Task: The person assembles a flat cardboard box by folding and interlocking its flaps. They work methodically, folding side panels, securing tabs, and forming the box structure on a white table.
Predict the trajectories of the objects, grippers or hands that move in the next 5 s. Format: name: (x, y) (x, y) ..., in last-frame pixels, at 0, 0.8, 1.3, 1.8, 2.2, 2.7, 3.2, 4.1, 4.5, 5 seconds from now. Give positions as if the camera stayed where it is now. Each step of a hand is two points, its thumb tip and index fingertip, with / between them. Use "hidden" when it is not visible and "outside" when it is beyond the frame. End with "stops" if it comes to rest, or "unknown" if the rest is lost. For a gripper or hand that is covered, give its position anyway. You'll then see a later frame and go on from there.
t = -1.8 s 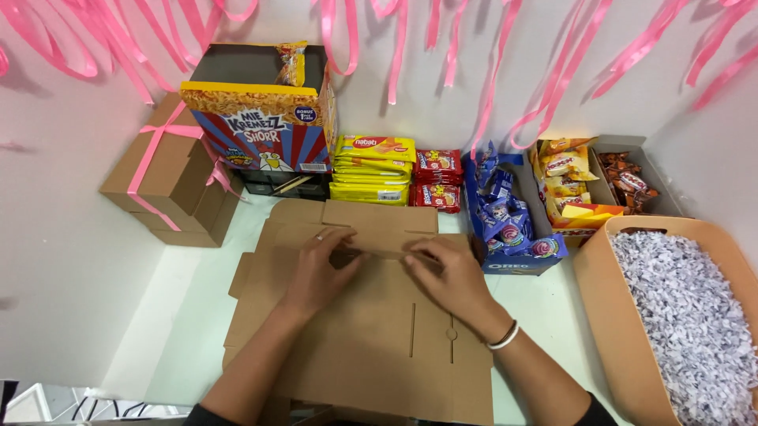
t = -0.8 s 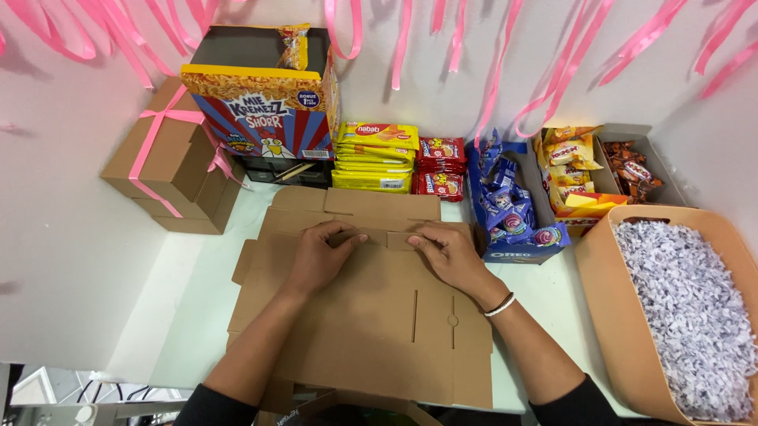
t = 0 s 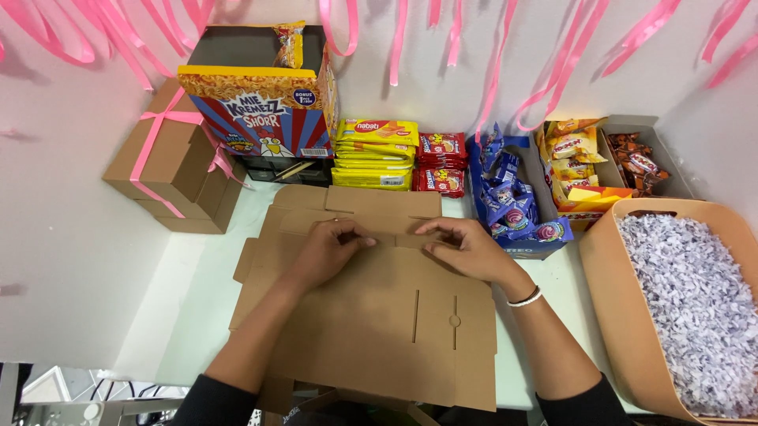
left hand: (369, 243)/(370, 241) (367, 240)/(364, 240) (367, 241)/(364, 242) (371, 243)/(364, 243) (376, 245)/(365, 243) (376, 242)/(366, 243) (379, 242)/(370, 244) (332, 217)/(319, 188) (308, 234)/(292, 206) (314, 233)/(300, 233)
right hand: (431, 250)/(414, 235) (363, 231)/(365, 238) (366, 230)/(367, 238) (377, 234)/(380, 243) (409, 257)/(434, 243) (416, 240)/(420, 243) (410, 240)/(415, 244) (416, 226)/(421, 228) (374, 254)/(379, 247) (327, 256)/(320, 229)

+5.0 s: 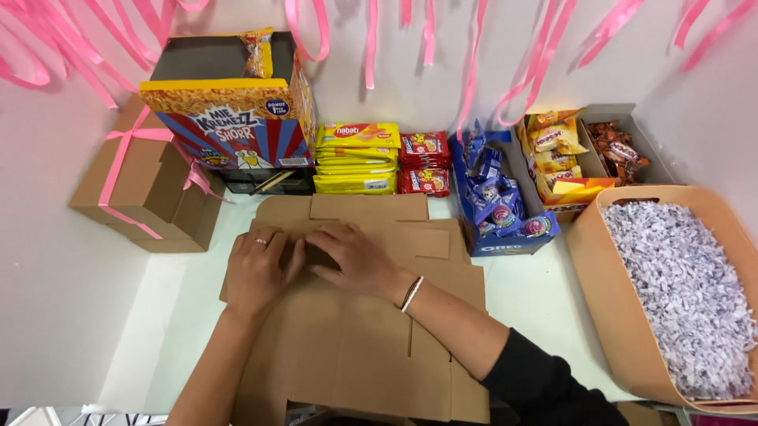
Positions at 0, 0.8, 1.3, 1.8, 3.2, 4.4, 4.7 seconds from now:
flat brown cardboard box blank: (361, 322) (359, 326) (361, 328) (362, 325) (356, 330) (346, 332) (348, 333)
left hand: (300, 244)/(286, 244) (297, 256)/(291, 261) (293, 258)/(289, 260) (297, 266)/(286, 257) (285, 264)/(252, 228) (239, 236)/(234, 213) (256, 232)/(250, 262)
right hand: (315, 266)/(305, 239) (307, 283)/(317, 260) (304, 292)/(315, 263) (305, 288)/(311, 259) (316, 243)/(304, 221) (279, 249)/(277, 251) (281, 251)/(284, 258)

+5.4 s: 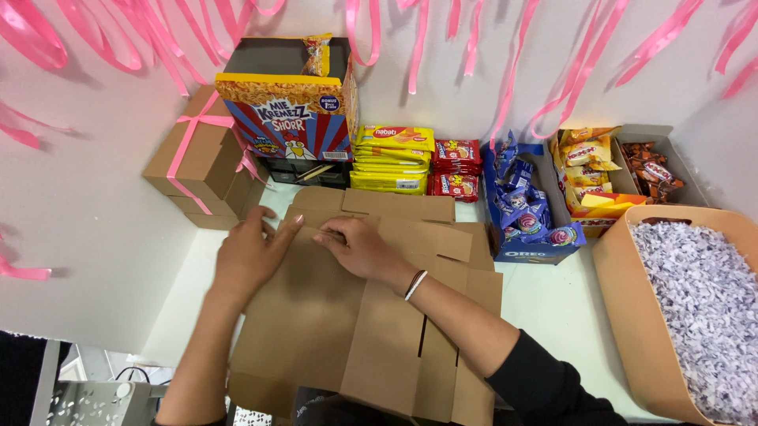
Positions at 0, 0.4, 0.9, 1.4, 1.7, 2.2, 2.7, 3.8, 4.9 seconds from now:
flat brown cardboard box blank: (367, 315) (366, 314) (364, 310) (363, 310) (377, 309) (385, 314) stops
left hand: (300, 219)/(275, 223) (310, 255)/(313, 254) (296, 272)/(291, 267) (294, 240)/(281, 240) (334, 220)/(317, 223) (403, 223)/(393, 202) (391, 230)/(384, 233) (382, 238)/(386, 221) (377, 213)/(375, 199)
right hand: (319, 233)/(318, 243) (321, 222)/(315, 222) (351, 228)/(350, 200) (406, 241)/(408, 231) (451, 257)/(445, 234) (476, 302)/(480, 271) (407, 237)/(398, 214) (399, 239)/(394, 225) (392, 206)/(394, 213)

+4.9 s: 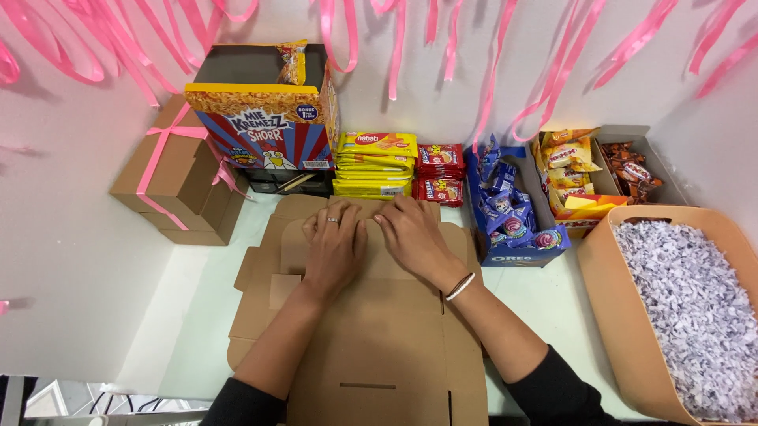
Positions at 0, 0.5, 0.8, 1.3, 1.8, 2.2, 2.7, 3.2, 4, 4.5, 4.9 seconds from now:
flat brown cardboard box blank: (372, 331) (371, 330) (373, 332) (372, 333) (369, 348) (370, 357) stops
left hand: (363, 223)/(359, 209) (363, 216)/(356, 223) (329, 236)/(320, 235) (338, 321)/(307, 297) (334, 329)/(311, 305) (235, 336)/(254, 320) (351, 308)/(353, 283) (365, 312)/(356, 281) (384, 340)/(357, 280) (395, 350)/(368, 278) (392, 355)/(365, 283)
right hand: (377, 216)/(380, 223) (368, 219)/(377, 231) (368, 221)/(375, 233) (363, 226)/(373, 234) (383, 316)/(380, 297) (366, 372)/(378, 296) (362, 361)/(380, 291) (365, 358)/(385, 282) (377, 354)/(385, 286) (381, 354)/(385, 284) (375, 354)/(388, 285)

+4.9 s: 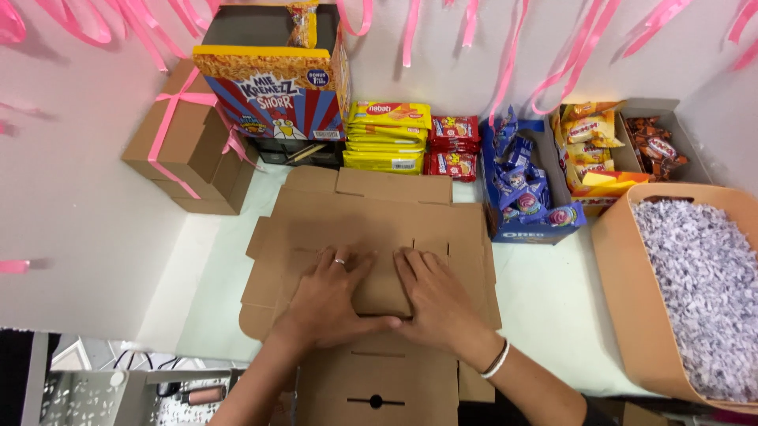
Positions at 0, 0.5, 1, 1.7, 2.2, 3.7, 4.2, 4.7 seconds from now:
flat brown cardboard box blank: (379, 324) (383, 316) (383, 303) (400, 317) (401, 318) (383, 308) (385, 301) (385, 301)
left hand: (398, 323)/(373, 253) (326, 301)/(240, 268) (321, 332)/(320, 283) (354, 311)/(334, 260) (356, 309)/(339, 266) (381, 241)/(366, 264) (372, 239)/(347, 269) (371, 236)/(352, 266)
right hand: (381, 322)/(396, 255) (416, 238)/(432, 231) (424, 223)/(439, 182) (396, 264)/(427, 277) (400, 262)/(408, 263) (391, 220)/(415, 258) (386, 218)/(411, 250) (376, 219)/(396, 251)

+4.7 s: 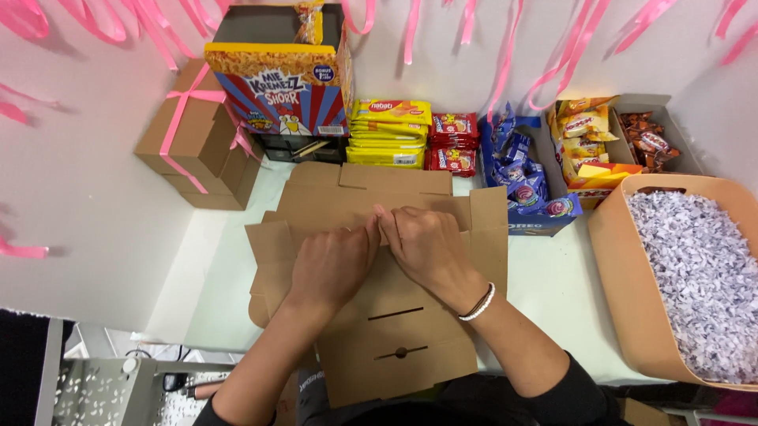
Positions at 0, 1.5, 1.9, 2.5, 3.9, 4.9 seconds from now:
flat brown cardboard box blank: (388, 286) (407, 272) (381, 273) (383, 280) (375, 274) (372, 276)
left hand: (375, 224)/(356, 254) (338, 269)/(366, 252) (291, 274)/(285, 259) (402, 292)/(399, 261) (401, 310)/(397, 250) (389, 243)/(390, 236)
right hand: (380, 206)/(399, 239) (464, 264)/(441, 235) (475, 235)/(468, 203) (476, 213)/(463, 222) (409, 297)/(399, 287) (388, 338)/(392, 315)

